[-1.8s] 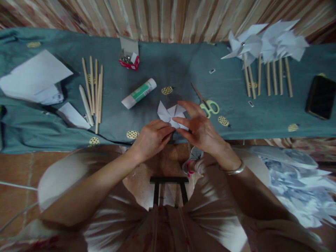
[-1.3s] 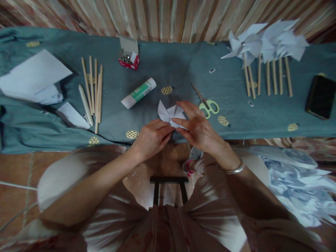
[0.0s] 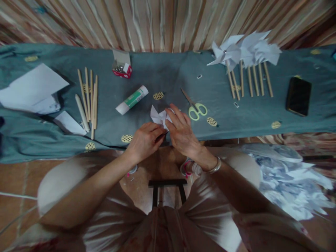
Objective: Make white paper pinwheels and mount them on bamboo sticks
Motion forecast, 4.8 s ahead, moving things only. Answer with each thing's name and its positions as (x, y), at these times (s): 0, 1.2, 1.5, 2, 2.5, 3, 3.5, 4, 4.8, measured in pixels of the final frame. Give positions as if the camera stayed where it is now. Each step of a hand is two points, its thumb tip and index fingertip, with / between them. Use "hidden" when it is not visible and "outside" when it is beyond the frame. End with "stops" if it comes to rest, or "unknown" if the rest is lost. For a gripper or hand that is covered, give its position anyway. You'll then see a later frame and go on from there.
white paper pinwheel: (162, 118) (165, 120) (164, 119) (168, 109) (165, 113) (160, 106) (166, 109) (167, 111) (166, 112)
left hand: (164, 135)/(167, 133) (163, 135)/(167, 133) (164, 135)/(167, 132) (163, 115)/(153, 98) (168, 112)/(164, 114) (163, 104)/(159, 103) (169, 110)/(167, 110) (174, 112)/(170, 114) (174, 114)/(169, 115)
right hand: (172, 128)/(161, 124) (176, 123)/(173, 106) (175, 123)/(173, 104) (177, 110)/(183, 94) (172, 116)/(176, 96) (177, 123)/(170, 119) (174, 118)/(171, 119) stops

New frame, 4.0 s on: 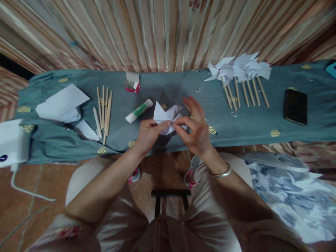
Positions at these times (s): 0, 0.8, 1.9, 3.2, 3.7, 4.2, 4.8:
left hand: (174, 121)/(172, 123) (174, 123)/(171, 123) (167, 118)/(166, 116) (173, 124)/(170, 124) (173, 123)/(170, 124) (172, 124)/(170, 125) (170, 124)/(168, 123)
right hand: (175, 125)/(173, 128) (174, 124)/(173, 128) (178, 118)/(188, 104) (171, 123)/(176, 115) (171, 121)/(177, 115) (170, 122)/(176, 115) (167, 123)/(174, 113)

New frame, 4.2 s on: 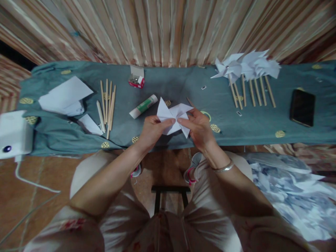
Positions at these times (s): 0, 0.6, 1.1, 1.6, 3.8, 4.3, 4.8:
white paper pinwheel: (175, 118) (174, 117) (164, 112) (149, 109) (112, 80) (61, 73) (66, 70)
left hand: (178, 120)/(175, 121) (175, 120)/(173, 119) (164, 114)/(163, 113) (142, 109)/(142, 109) (112, 85)/(112, 84) (62, 75)/(66, 79) (69, 73)/(71, 79)
right hand: (176, 118)/(181, 112) (173, 119)/(180, 110) (174, 107)/(176, 105) (155, 89)/(153, 90) unknown

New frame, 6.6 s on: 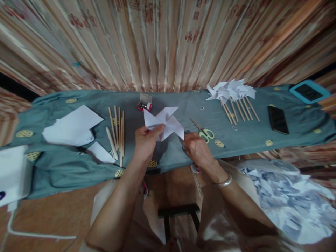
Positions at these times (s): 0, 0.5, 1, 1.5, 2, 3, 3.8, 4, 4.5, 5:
white paper pinwheel: (164, 123) (178, 125) (185, 128) (183, 128) (183, 129) (188, 129) stops
silver thumbtack: (182, 137) (186, 132) stops
left hand: (165, 126)/(162, 125) (180, 129)/(179, 127) (190, 131)/(185, 130) (188, 131)/(185, 130) (189, 133)/(185, 133) (193, 132)/(186, 131) (190, 132)/(185, 131) stops
right hand: (186, 141)/(182, 144) (188, 134)/(189, 134) (189, 131)/(189, 132) (188, 132)/(188, 132) (188, 133)/(189, 133) (190, 132)/(192, 119) stops

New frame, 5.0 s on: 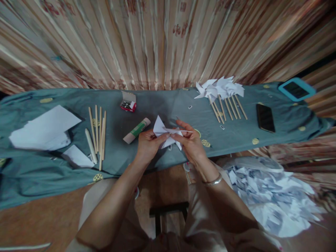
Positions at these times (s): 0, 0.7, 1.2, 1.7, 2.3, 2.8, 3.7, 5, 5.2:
white paper pinwheel: (169, 133) (169, 133) (169, 133) (169, 134) (170, 133) (169, 132) (172, 136) (173, 138) (173, 139)
left hand: (170, 134)/(167, 134) (170, 134)/(167, 133) (170, 135)/(167, 133) (170, 134)/(168, 133) (171, 135)/(168, 133) (171, 134)/(168, 133) (173, 139)/(168, 136) (105, 132)/(105, 127) (106, 132)/(105, 128)
right hand: (170, 134)/(176, 122) (170, 134)/(176, 124) (170, 134)/(176, 125) (170, 135)/(174, 128) (170, 134)/(176, 127) (170, 134)/(175, 129) (172, 138)/(177, 131) (174, 140)/(176, 136) (174, 140)/(176, 135)

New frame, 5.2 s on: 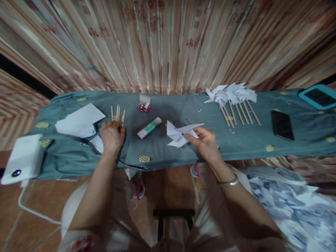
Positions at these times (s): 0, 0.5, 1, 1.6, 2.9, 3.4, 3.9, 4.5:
white paper pinwheel: (182, 134) (181, 134) (182, 137) (186, 170) (180, 163) stops
bamboo stick: (123, 121) (124, 122) (137, 130) (172, 158) (175, 169) stops
silver thumbtack: (183, 134) (183, 134) (184, 137) (187, 163) hidden hidden hidden hidden
left hand: (124, 127)/(123, 124) (125, 127)/(124, 123) (134, 133)/(135, 129) (174, 164)/(172, 162) (179, 171)/(178, 171) (179, 171)/(177, 172) (179, 172)/(177, 170) (180, 173)/(177, 168)
right hand: (183, 135)/(184, 132) (183, 135)/(185, 132) (183, 139)/(186, 137) (194, 168)/(190, 168) (186, 163)/(184, 161) (184, 162)/(181, 159) stops

